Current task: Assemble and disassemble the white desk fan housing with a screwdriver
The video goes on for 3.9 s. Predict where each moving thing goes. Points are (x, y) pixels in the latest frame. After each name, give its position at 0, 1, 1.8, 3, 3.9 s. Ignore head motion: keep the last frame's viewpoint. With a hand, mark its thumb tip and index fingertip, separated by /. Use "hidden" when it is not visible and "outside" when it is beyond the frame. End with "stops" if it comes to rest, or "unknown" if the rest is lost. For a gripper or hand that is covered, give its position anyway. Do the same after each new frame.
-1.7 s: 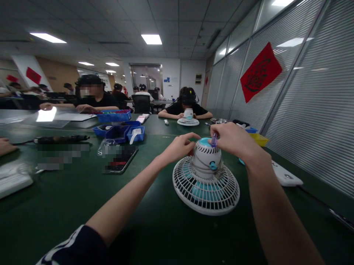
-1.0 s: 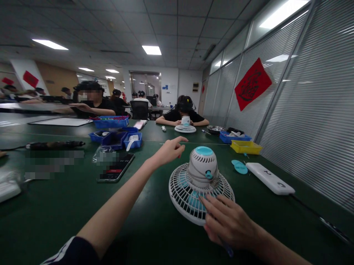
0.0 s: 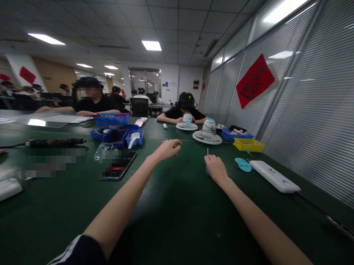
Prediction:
white desk fan without cap: (187, 124) (187, 124) (187, 124) (181, 151) (183, 164)
left hand: (180, 148)/(182, 147) (176, 162)/(175, 165) (176, 162)/(175, 165) (157, 151)/(158, 152) (155, 145)/(160, 152)
right hand: (209, 164)/(204, 161) (211, 168)/(208, 167) (207, 167)/(208, 167) (206, 166)/(207, 166) (209, 159)/(207, 164)

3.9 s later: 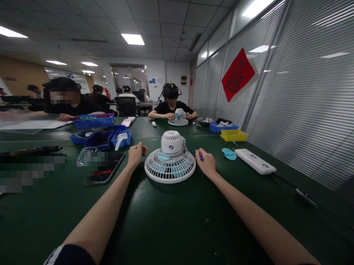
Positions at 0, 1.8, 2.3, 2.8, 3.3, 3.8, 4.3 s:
white desk fan without cap: (170, 159) (181, 179) stops
purple-handled screwdriver: (200, 155) (199, 151) (205, 151) (215, 145) (206, 146) (198, 151) (198, 150)
left hand: (142, 144)/(148, 150) (175, 137)/(182, 147) unknown
right hand: (197, 151)/(196, 157) (191, 148)/(192, 154) (195, 149)/(195, 154) (207, 143)/(206, 142) (202, 143)/(197, 145) (193, 152)/(186, 144) (194, 149)/(191, 148)

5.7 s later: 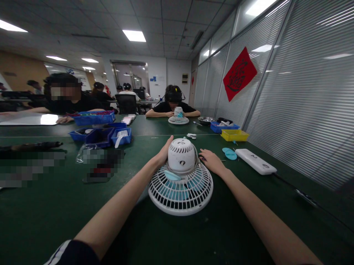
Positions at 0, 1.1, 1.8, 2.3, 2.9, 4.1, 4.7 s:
left hand: (174, 136)/(187, 145) (177, 135)/(184, 146) (181, 147)/(180, 148) stops

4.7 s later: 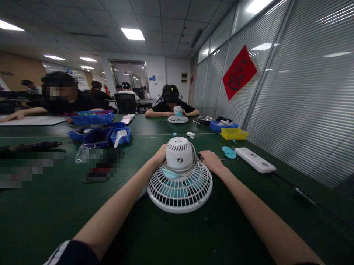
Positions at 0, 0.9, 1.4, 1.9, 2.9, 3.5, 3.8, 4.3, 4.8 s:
white desk fan without cap: (180, 175) (180, 175) (181, 176) (191, 173) (204, 169) stops
purple-handled screwdriver: (200, 157) (201, 157) (200, 152) (206, 151) (234, 122) (224, 117) (221, 116) (216, 117) (214, 117)
left hand: (180, 148)/(179, 147) (179, 147)/(178, 147) (178, 143)/(176, 147) (173, 142)/(179, 144) (212, 162)/(194, 138) (213, 168)/(194, 139) (211, 168)/(194, 139) stops
right hand: (201, 157)/(199, 156) (202, 157)/(198, 156) (195, 153)/(197, 160) (202, 150)/(204, 157) (230, 111)/(225, 127) (212, 118)/(212, 119) (212, 118)/(210, 121) (206, 124)/(208, 128) (204, 123)/(206, 129)

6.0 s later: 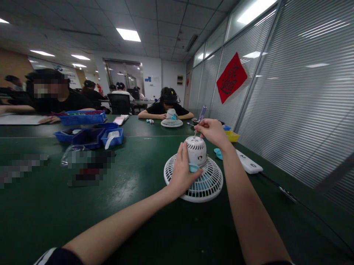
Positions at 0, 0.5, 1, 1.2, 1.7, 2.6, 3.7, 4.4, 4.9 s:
right hand: (194, 127)/(196, 131) (194, 125)/(197, 129) (196, 125)/(196, 129) (195, 125)/(197, 129) (196, 124)/(195, 128) (197, 124)/(198, 127) (196, 123)/(198, 126) (197, 122)/(198, 125) (200, 122)/(200, 124)

